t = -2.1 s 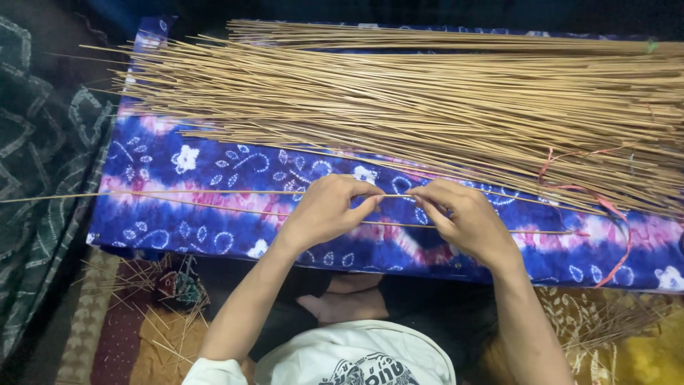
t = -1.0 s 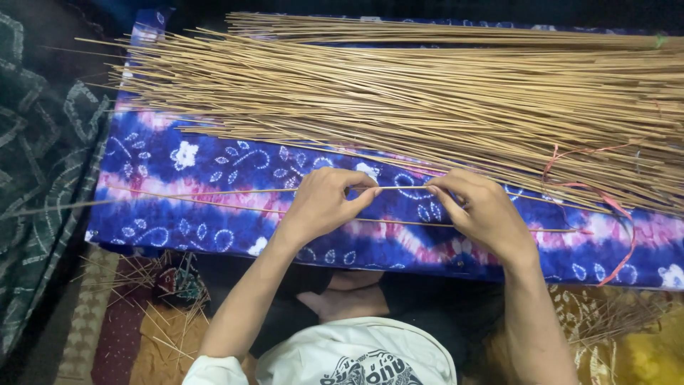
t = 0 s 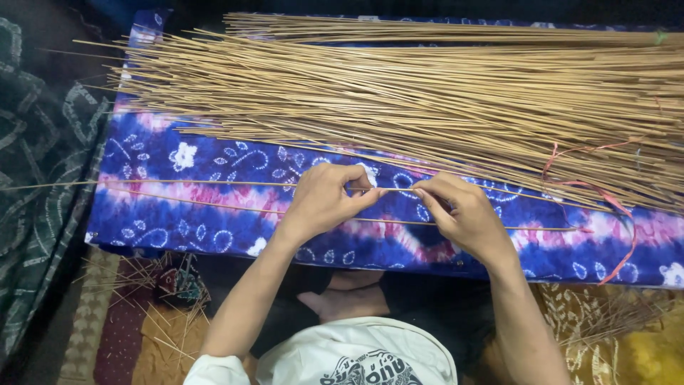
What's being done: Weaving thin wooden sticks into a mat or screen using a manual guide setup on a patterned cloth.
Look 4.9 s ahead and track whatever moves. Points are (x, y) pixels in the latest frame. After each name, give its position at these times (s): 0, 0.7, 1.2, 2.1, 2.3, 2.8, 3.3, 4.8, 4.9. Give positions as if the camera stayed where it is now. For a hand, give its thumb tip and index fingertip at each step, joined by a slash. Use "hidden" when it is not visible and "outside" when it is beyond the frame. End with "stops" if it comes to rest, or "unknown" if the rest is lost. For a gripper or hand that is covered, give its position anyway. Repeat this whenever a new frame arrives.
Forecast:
thin wooden stick: (187, 182) (188, 181) (186, 191) (180, 191) (183, 203) (189, 190) (202, 197) (241, 196) (246, 200)
left hand: (378, 195)/(366, 196) (374, 189)/(378, 185) (388, 195)/(396, 192) (398, 201)/(397, 205) (399, 197)/(397, 200) (378, 195)/(383, 194) (367, 201)/(373, 204) (362, 198)/(366, 202) (371, 197)/(374, 201)
right hand: (418, 193)/(409, 189) (432, 190)/(419, 183) (425, 191)/(416, 179) (415, 203)/(408, 197) (427, 189)/(421, 210) (435, 196)/(427, 195) (432, 205)/(418, 200) (431, 204)/(418, 196) (419, 203)/(407, 194)

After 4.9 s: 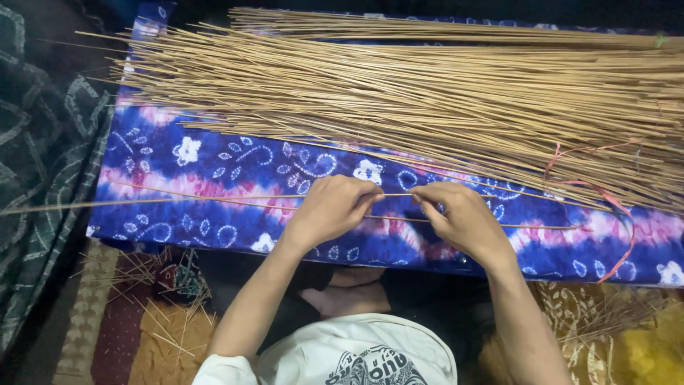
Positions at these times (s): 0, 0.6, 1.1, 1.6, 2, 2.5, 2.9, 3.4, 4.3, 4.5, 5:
thin wooden stick: (251, 197) (305, 187) (304, 189) (332, 194) (353, 187) (394, 194) (412, 191) (415, 193) (451, 201) (469, 202) (486, 199)
left hand: (374, 197)/(377, 201) (342, 190)/(348, 190) (368, 193)/(370, 195) (365, 195)/(366, 197) (355, 189)/(357, 190) (365, 194)/(365, 198) (353, 190)/(356, 191) (354, 193)/(356, 194) (355, 194)/(359, 195) (347, 190)/(350, 192) (340, 192)/(343, 191)
right hand: (421, 204)/(409, 195) (431, 195)/(418, 187) (398, 200)/(387, 194) (391, 201)/(382, 197) (399, 197)/(390, 192) (388, 201)/(380, 196) (393, 197)/(386, 192) (391, 199)/(382, 195) (385, 201)/(379, 196) (390, 196)/(385, 194) (384, 197)/(379, 193)

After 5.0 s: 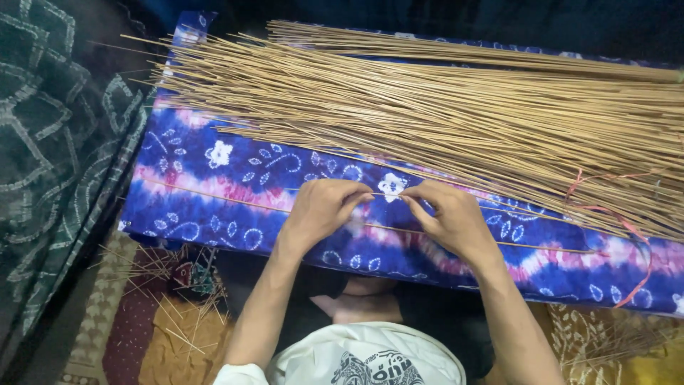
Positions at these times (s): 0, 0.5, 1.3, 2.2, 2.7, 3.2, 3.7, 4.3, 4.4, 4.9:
thin wooden stick: (513, 212) (532, 216) (540, 218) (485, 207) (463, 196) (392, 185) (341, 195) (320, 188) (307, 186) (282, 182)
left hand: (365, 196)/(368, 195) (377, 200)/(379, 200) (350, 181)/(354, 181) (363, 186)/(372, 188) (355, 181)/(366, 182) (351, 177)/(360, 177) (392, 199)/(398, 197) (376, 195)/(385, 192) (377, 195)/(386, 193) (363, 189)/(372, 186)
right hand: (408, 203)/(403, 199) (399, 205)/(393, 201) (391, 194)/(385, 190) (378, 197)/(373, 194) (407, 191)/(398, 189) (410, 192)/(405, 189) (410, 205)/(400, 201) (416, 205)/(410, 202) (416, 207)/(408, 203) (431, 202)/(420, 199)

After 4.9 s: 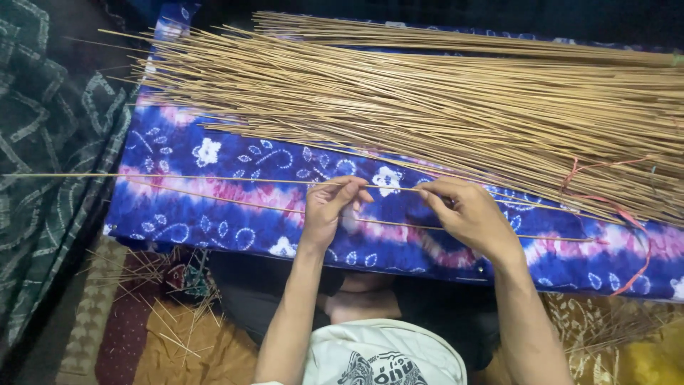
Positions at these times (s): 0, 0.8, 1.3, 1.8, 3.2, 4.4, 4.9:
thin wooden stick: (273, 181) (237, 193) (250, 187) (304, 178) (301, 182) (269, 178) (253, 176)
left hand: (355, 185)/(364, 182) (355, 191)/(366, 189) (360, 188)/(370, 187) (359, 180)/(371, 179) (368, 186)/(379, 187) (375, 183)/(386, 185) (374, 181)/(384, 183)
right hand: (425, 197)/(414, 194) (413, 199)/(401, 192) (415, 199)/(403, 193) (409, 192)/(399, 186) (421, 199)/(408, 192) (411, 197)/(400, 193) (423, 195)/(412, 191)

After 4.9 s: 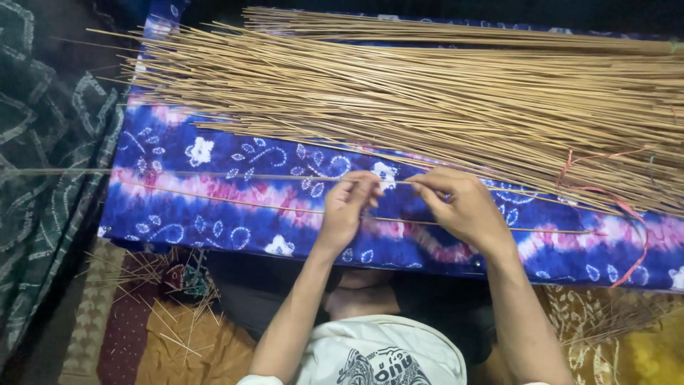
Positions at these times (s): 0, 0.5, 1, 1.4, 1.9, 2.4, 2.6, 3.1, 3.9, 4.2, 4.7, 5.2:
thin wooden stick: (246, 175) (229, 178) (218, 175) (208, 172) (203, 178) (199, 181) (198, 191) (201, 190) (210, 198) (205, 190) (203, 163) (237, 174)
left hand: (368, 178)/(379, 180) (378, 180)/(390, 179) (394, 184)/(401, 183) (399, 184)/(406, 183) (388, 184)/(396, 182) (404, 194)/(411, 191) (404, 193)/(413, 190) (385, 187)/(395, 186) (398, 189)/(407, 192) (395, 188)/(405, 191) (401, 204)/(414, 199) (383, 180)/(389, 177)
right hand: (417, 191)/(406, 187) (433, 191)/(423, 189) (432, 198)/(419, 189) (426, 196)/(416, 190) (433, 194)/(421, 189) (427, 202)/(417, 199) (430, 201)/(419, 198) (446, 197)/(434, 193) (471, 183)/(458, 182) (445, 196)/(439, 194) (442, 196)/(434, 193) (468, 192)/(461, 188)

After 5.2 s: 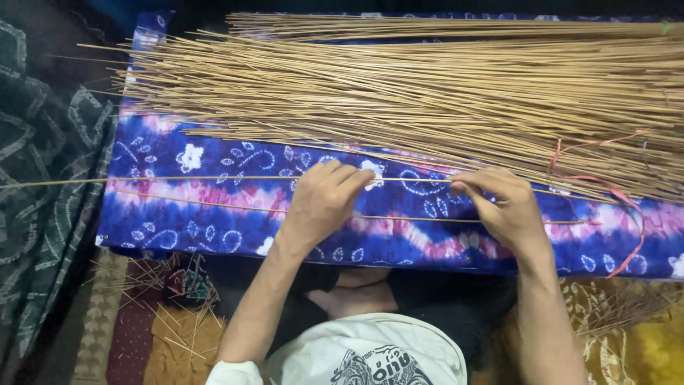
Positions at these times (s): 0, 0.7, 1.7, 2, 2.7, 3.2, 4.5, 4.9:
thin wooden stick: (224, 178) (342, 201) (343, 217) stops
thin wooden stick: hidden hidden hidden hidden (339, 110) (287, 135) (223, 204) (218, 193)
left hand: (368, 177)/(375, 174) (357, 206)/(364, 204) (384, 187)/(380, 183) (397, 124)/(398, 121) (389, 105)/(393, 104) (399, 130)/(418, 125) (383, 187)/(395, 181) (382, 188)/(395, 183)
right hand: (456, 185)/(449, 182) (447, 214)/(445, 208) (449, 181)/(451, 172) (431, 134)/(434, 129) (443, 121)/(436, 114) (429, 132)/(418, 125) (416, 191)/(413, 169) (423, 188)/(408, 185)

